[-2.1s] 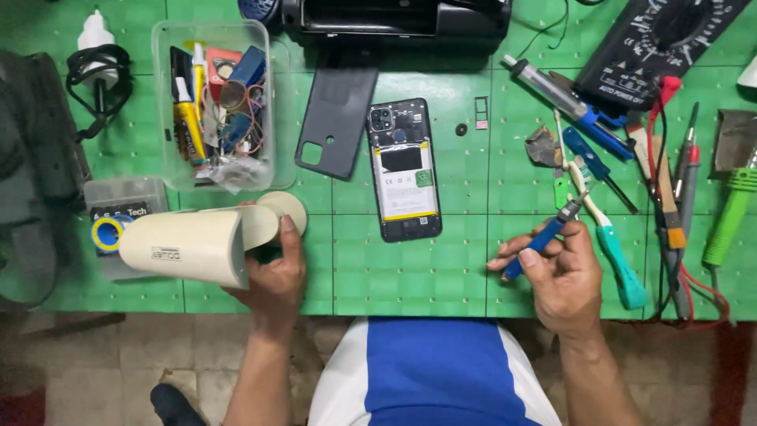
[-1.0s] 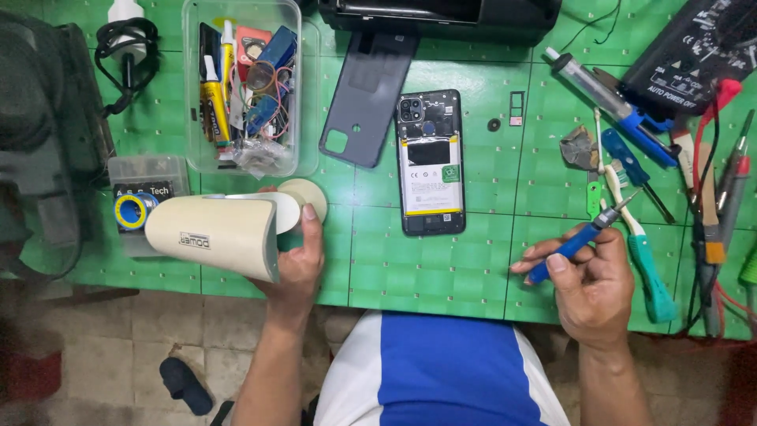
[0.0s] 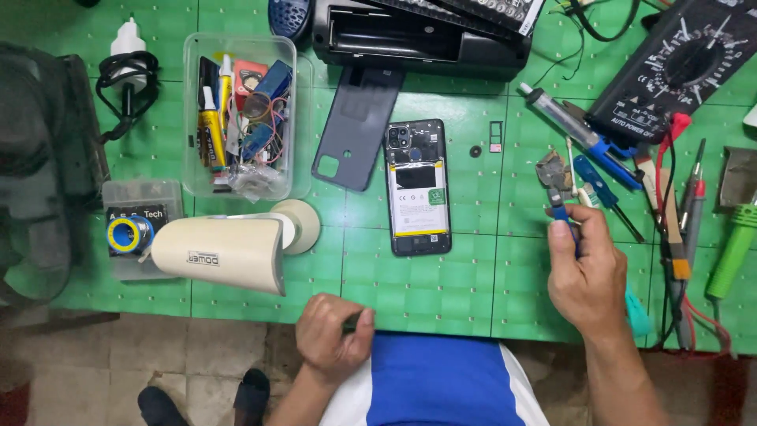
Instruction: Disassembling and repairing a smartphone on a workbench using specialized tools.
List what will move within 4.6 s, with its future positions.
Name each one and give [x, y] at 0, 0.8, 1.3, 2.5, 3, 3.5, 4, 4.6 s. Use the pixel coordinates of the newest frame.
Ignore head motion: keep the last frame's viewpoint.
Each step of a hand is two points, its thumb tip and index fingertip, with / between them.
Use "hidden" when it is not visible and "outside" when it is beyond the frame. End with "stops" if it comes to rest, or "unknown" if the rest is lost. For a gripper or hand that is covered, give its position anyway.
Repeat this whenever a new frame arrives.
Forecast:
blue precision screwdriver: [561, 218] [507, 169] [518, 191] [536, 277] [558, 264] [570, 261] [521, 284] [494, 305]
small round black magnet: [475, 150] [478, 149] [474, 165] [504, 248] [520, 256] [518, 227] [516, 198] [516, 198]
left hand: [367, 314]/[360, 314] [380, 296]/[372, 301] [378, 297]/[373, 299] [513, 260]/[504, 242] [523, 264]/[521, 243] [503, 204]/[508, 184] [467, 263]/[475, 253] [432, 266]/[447, 265]
right hand: [559, 226]/[559, 214] [502, 166]/[500, 151] [512, 190]/[510, 175] [542, 281]/[533, 269] [563, 273]/[565, 257] [574, 270]/[578, 254] [521, 289]/[524, 270] [485, 304]/[490, 287]

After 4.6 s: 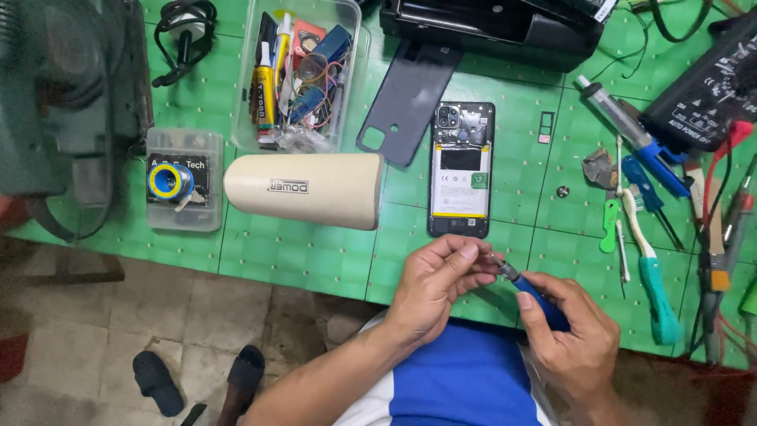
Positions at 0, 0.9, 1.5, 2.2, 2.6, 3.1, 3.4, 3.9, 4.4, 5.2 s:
blue precision screwdriver: [532, 295] [530, 297] [533, 295] [534, 295] [533, 296] [534, 299] [527, 305] [513, 304] stops
left hand: [473, 250]/[486, 251] [470, 248]/[485, 249] [476, 249]/[481, 254] [477, 250]/[484, 255] [477, 252]/[484, 257] [478, 256]/[483, 259] [473, 260]/[477, 263] [462, 263]/[466, 266] stops
right hand: [523, 293]/[529, 277] [527, 297]/[527, 282] [531, 295]/[528, 280] [533, 295]/[529, 281] [532, 297]/[528, 281] [533, 300]/[528, 284] [529, 303]/[521, 290] [518, 306]/[511, 291] [517, 306]/[512, 290] [517, 304]/[518, 290]

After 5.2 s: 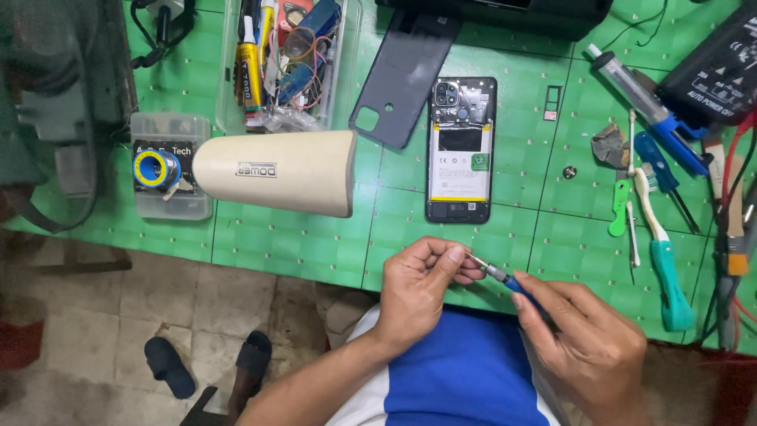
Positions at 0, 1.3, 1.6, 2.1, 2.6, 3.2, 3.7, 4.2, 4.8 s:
blue precision screwdriver: [516, 286] [522, 205] [516, 201] [507, 200] [484, 178] [479, 202] [479, 202] hidden hidden
left hand: [460, 249]/[467, 256] [489, 268]/[467, 220] [483, 261]/[459, 215] [481, 263]/[459, 225] [472, 273]/[458, 250] [474, 283]/[461, 266] [475, 282]/[462, 266] [476, 282]/[465, 265] [479, 282]/[469, 264]
right hand: [517, 290]/[519, 275] [535, 206]/[527, 218] [526, 202]/[523, 218] [524, 197]/[516, 215] [534, 202]/[506, 199] [492, 199]/[525, 209] [523, 197]/[522, 201] [505, 203]/[521, 213] [480, 202]/[523, 190]

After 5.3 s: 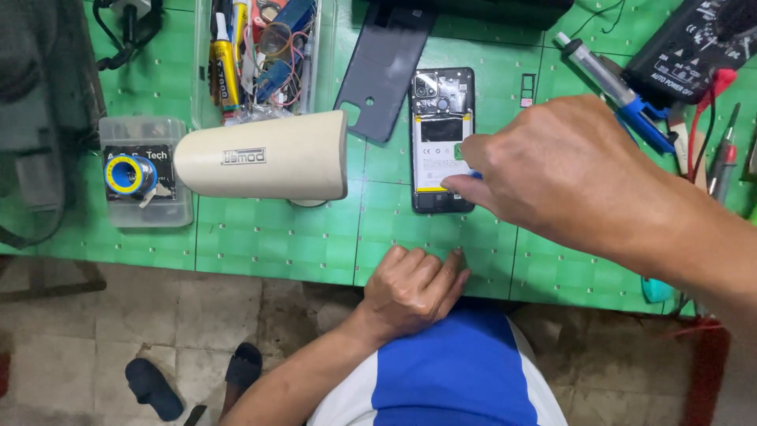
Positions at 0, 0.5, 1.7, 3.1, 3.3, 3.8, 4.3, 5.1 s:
blue precision screwdriver: [475, 176] hidden [464, 189] [463, 192] [464, 192] [508, 175] [562, 154] [560, 224]
right hand: [456, 189]/[511, 175] [461, 187]/[519, 175] [483, 190]/[498, 182] [524, 184]/[504, 199] [481, 192]/[499, 191] [510, 189]/[500, 202] [558, 165]/[565, 147] [554, 221]/[556, 206]

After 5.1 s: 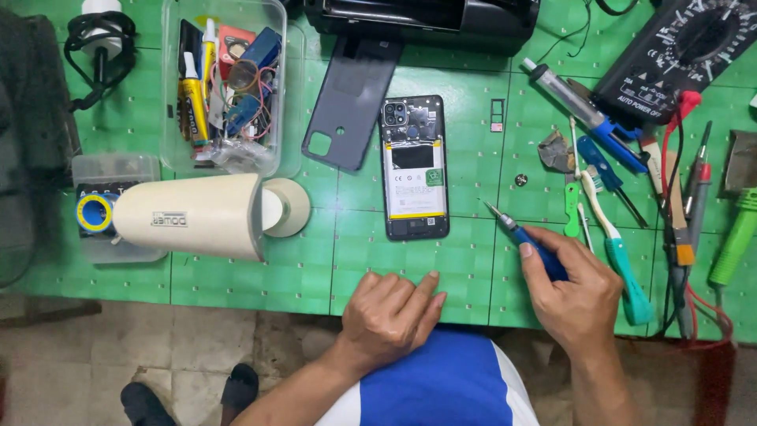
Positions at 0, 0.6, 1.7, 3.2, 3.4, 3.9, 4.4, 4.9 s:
blue precision screwdriver: [535, 247] [530, 244] [496, 277] [490, 265] [490, 267] [488, 274] stops
left hand: [445, 293]/[436, 275] [446, 293]/[437, 276] [421, 249]/[430, 242] [422, 237]/[431, 244] [422, 238]/[429, 246] [423, 244]/[428, 250] [418, 244]/[426, 252] [424, 248]/[441, 243]
right hand: [528, 245]/[530, 229] [525, 241]/[526, 226] [490, 276]/[487, 261] [489, 270]/[483, 253] [488, 270]/[483, 253] [489, 280]/[482, 261] stops

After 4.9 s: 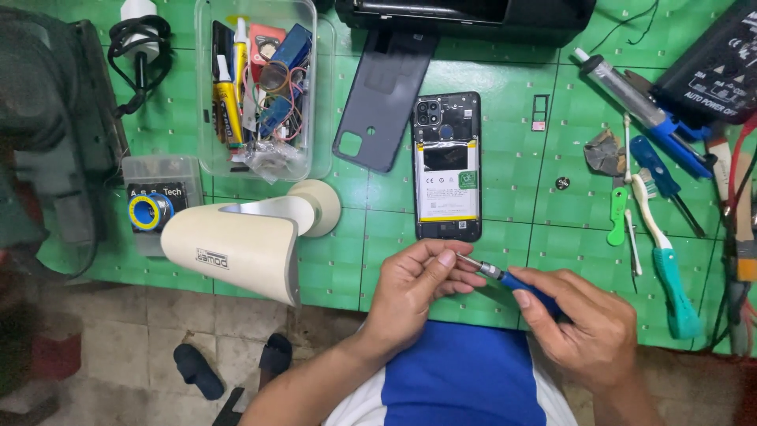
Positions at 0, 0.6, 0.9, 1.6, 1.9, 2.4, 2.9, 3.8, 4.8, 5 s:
blue precision screwdriver: [519, 286] [521, 286] [521, 287] [527, 288] [526, 289] [524, 290] [527, 286] [543, 258] [524, 245] [511, 240]
left hand: [452, 256]/[470, 250] [455, 256]/[465, 258] [457, 259]/[464, 258] [455, 258]/[463, 260] [454, 257]/[463, 259] [453, 257]/[462, 258] [441, 255]/[451, 243] [461, 245]/[396, 196] [460, 233]/[406, 187] [459, 234]/[404, 188]
right hand: [518, 292]/[514, 270] [521, 292]/[516, 271] [522, 293]/[516, 271] [528, 296]/[523, 274] [528, 297]/[522, 275] [525, 298]/[518, 277] [528, 291]/[522, 272] [546, 267]/[543, 248] [531, 259]/[526, 245] [520, 255]/[516, 240]

